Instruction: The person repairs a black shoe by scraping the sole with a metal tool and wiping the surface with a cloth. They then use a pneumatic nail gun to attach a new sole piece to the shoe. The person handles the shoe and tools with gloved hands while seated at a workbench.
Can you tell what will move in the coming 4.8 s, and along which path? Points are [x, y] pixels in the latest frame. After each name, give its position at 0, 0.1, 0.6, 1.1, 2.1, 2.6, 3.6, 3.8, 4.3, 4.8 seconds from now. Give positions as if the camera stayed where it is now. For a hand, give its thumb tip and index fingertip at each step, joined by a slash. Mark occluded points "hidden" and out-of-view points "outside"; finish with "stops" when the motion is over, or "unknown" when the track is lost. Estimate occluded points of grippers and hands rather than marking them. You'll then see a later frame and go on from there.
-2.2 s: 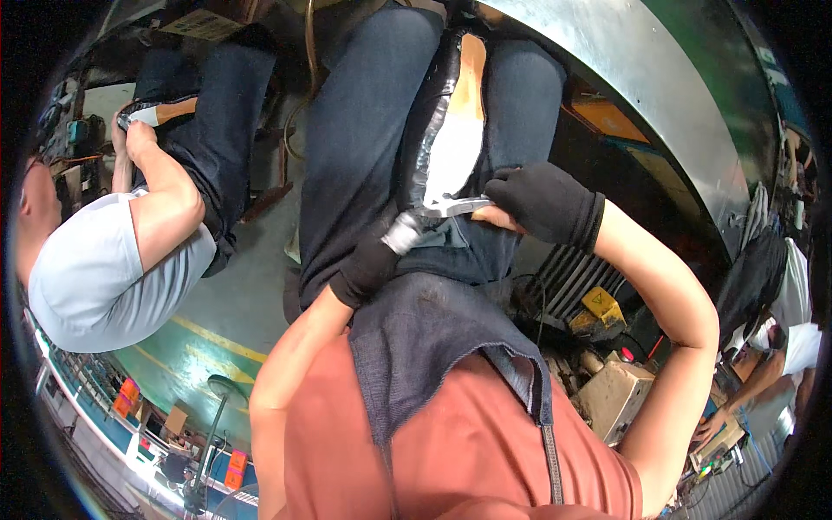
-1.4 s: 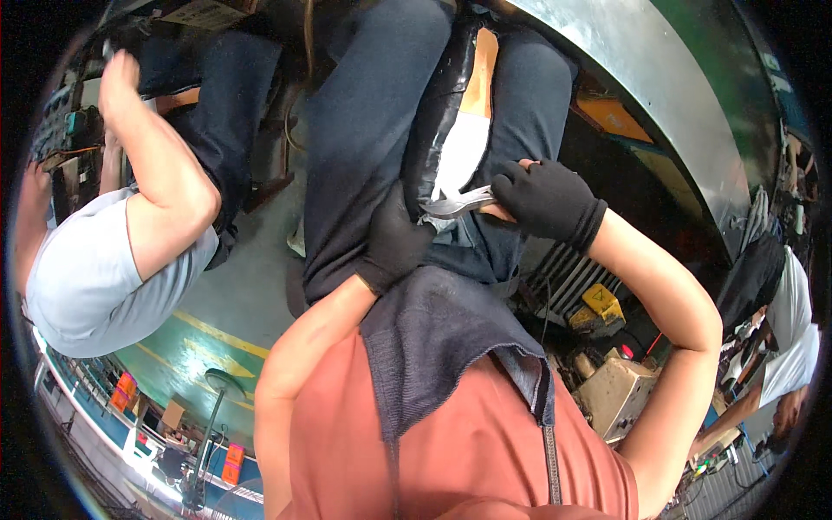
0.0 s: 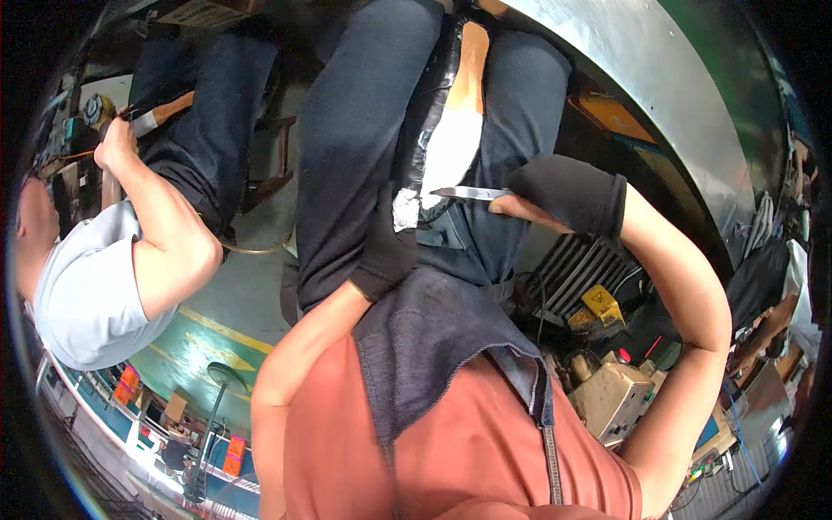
steel lasting pliers: [486, 194] [478, 197] [476, 201] [478, 199] [467, 203] [478, 195] [506, 184] [513, 170] [492, 154] [518, 166]
left hand: [413, 206]/[409, 185] [408, 208]/[405, 190] [403, 210]/[406, 191] [404, 213]/[406, 192] [402, 216]/[404, 199] [409, 219]/[403, 195] [436, 204]/[408, 185] [441, 205]/[408, 188] [455, 222]/[416, 188] [456, 219]/[414, 187]
right hand: [498, 214]/[527, 208] [490, 215]/[526, 209] [491, 214]/[511, 194] [487, 216]/[520, 215] [478, 218]/[510, 219] [495, 206]/[513, 187] [515, 212]/[540, 210] [506, 201]/[519, 215] [443, 215]/[457, 178] [512, 195]/[518, 207]

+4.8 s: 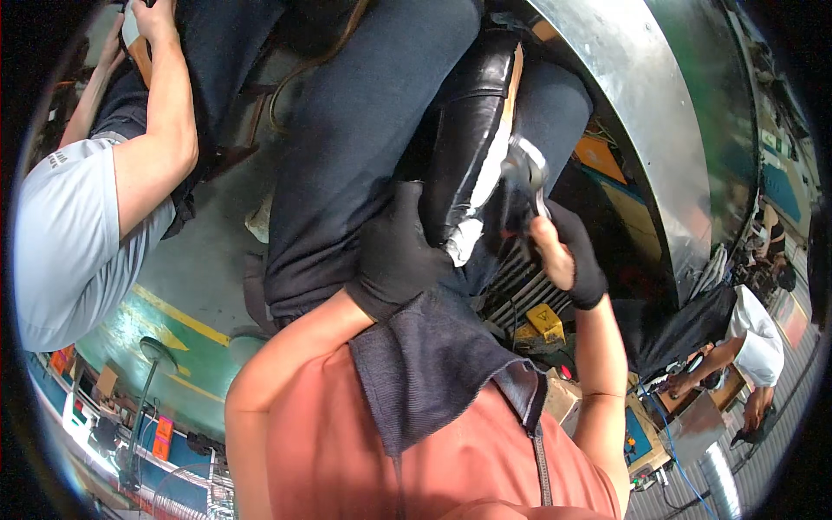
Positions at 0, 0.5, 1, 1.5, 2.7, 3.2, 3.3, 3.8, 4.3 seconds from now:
black leather shoe: [473, 140] [471, 130] [449, 199] [532, 147] [491, 135] [520, 135] [512, 122] [542, 129] [551, 149]
steel lasting pliers: [537, 192] [536, 195] [559, 220] [587, 161] [544, 118] [582, 103] [571, 92] [485, 178] [514, 185]
left hand: [465, 231]/[429, 189] [464, 216]/[426, 159] [421, 265]/[417, 191] [536, 178]/[556, 95] [485, 171]/[475, 77] [516, 141]/[506, 66] [516, 112]/[497, 47] [564, 112]/[563, 76] [566, 127]/[563, 85]
right hand: [529, 219]/[525, 230] [544, 215]/[533, 226] [562, 242]/[525, 228] [516, 191]/[577, 140] [498, 172]/[531, 122] [546, 140]/[567, 110] [537, 130]/[555, 117] [504, 210]/[449, 191] [534, 214]/[477, 205]

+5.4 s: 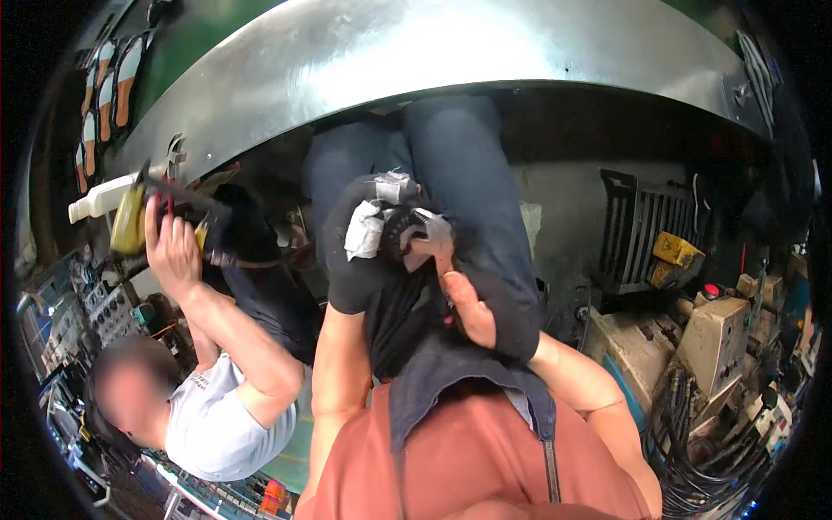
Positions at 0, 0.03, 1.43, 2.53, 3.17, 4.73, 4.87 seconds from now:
black leather shoe: [403, 237] [402, 236] [380, 247] [384, 258] [391, 251] [403, 247] [400, 241]
steel lasting pliers: [442, 257] [440, 258] [425, 271] [435, 275] [438, 286] [503, 55] [491, 35]
left hand: [377, 212]/[392, 190] [381, 215]/[393, 191] [382, 263]/[359, 212] [405, 267]/[379, 225] [413, 267]/[399, 232] [390, 264]/[380, 240] [387, 261]/[380, 247]
right hand: [449, 276]/[444, 303] [445, 277]/[440, 305] [441, 289]/[436, 310] [448, 289]/[457, 322] [441, 302]/[448, 329] [507, 86]/[514, 105] [492, 48]/[515, 54]

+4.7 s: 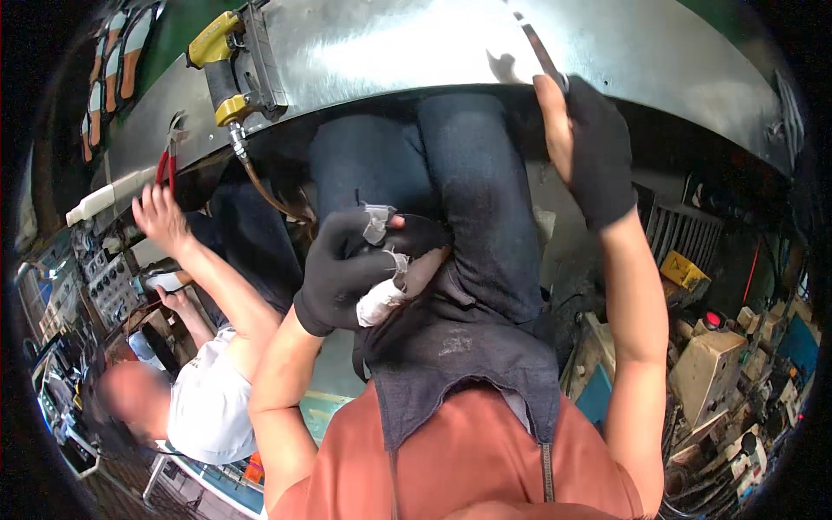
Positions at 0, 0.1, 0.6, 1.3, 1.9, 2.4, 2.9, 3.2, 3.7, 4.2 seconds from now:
black leather shoe: [411, 257] [407, 253] [389, 266] [372, 293] [376, 291] [381, 296] [395, 288] [393, 273] [368, 308] [364, 294]
steel lasting pliers: [543, 58] [531, 32] [532, 21] stops
left hand: [395, 273]/[386, 250] [393, 271]/[386, 258] [393, 279]/[380, 249] [387, 299]/[335, 275] [402, 295]/[354, 261] [412, 304]/[355, 277] [435, 322]/[356, 257] [432, 305]/[353, 231] [389, 346]/[322, 294] [400, 313]/[369, 268]
right hand: [544, 95]/[548, 115] [530, 47]/[554, 56] [384, 261]/[362, 214] [389, 302]/[351, 257] [397, 298]/[358, 249] [390, 308]/[354, 237] [407, 296]/[370, 224] [401, 279]/[364, 204] [375, 352]/[338, 288] [366, 327]/[341, 271]

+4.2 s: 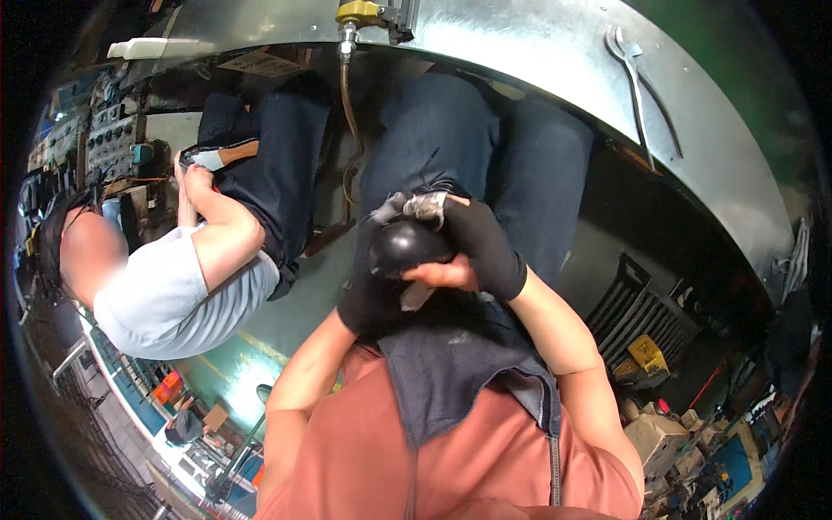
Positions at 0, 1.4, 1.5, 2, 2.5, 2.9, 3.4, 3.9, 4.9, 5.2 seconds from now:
black leather shoe: [411, 250] [426, 226] [425, 227] [418, 224] [426, 225] [406, 240] [372, 223] [367, 180] [366, 190] [352, 191]
left hand: [428, 284]/[419, 228] [446, 245]/[426, 179] [442, 244]/[423, 184] [426, 239]/[411, 180] [429, 266]/[410, 181] [406, 265]/[380, 191] [391, 239]/[399, 210] [402, 207]/[407, 178] [408, 221]/[396, 189] [338, 206]/[344, 183]
right hand: [410, 280]/[409, 215] [417, 247]/[445, 192] [413, 248]/[440, 196] [420, 254]/[435, 185] [420, 239]/[441, 186] [389, 274]/[405, 206] [318, 235]/[334, 183] [318, 184]/[341, 131] [320, 199]/[344, 155] [324, 201]/[344, 162]

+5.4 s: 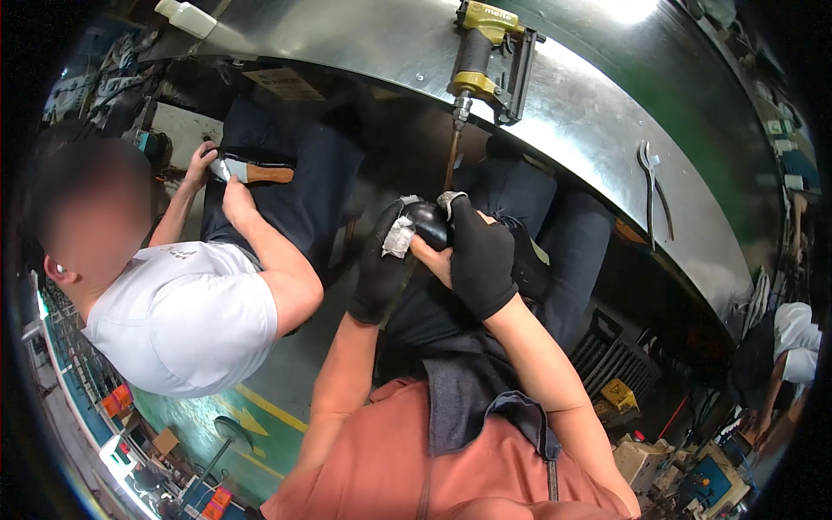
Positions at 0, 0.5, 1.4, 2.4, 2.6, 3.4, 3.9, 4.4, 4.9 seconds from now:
black leather shoe: [435, 231] [424, 229] [431, 233] [432, 225] [450, 229] [516, 252] [534, 248] [541, 240] [531, 234]
yellow pneumatic nail gun: [491, 58] [491, 58] [491, 58] [491, 58] [491, 58] [481, 54] [471, 64] [466, 60] [466, 71]
left hand: [410, 235]/[415, 211] [396, 223]/[408, 198] [417, 243]/[416, 212] [434, 262]/[430, 233] [443, 260]/[437, 226] [508, 50]/[448, 31] [486, 48]/[444, 53] [463, 69]/[449, 61] [467, 70]/[468, 72]
right hand: [415, 237]/[445, 208] [414, 241]/[438, 205] [416, 236]/[445, 205] [422, 225]/[452, 194] [442, 229]/[474, 195] [500, 253]/[532, 224] [534, 238]/[548, 218] [533, 232]/[550, 213] [529, 228]/[545, 211]

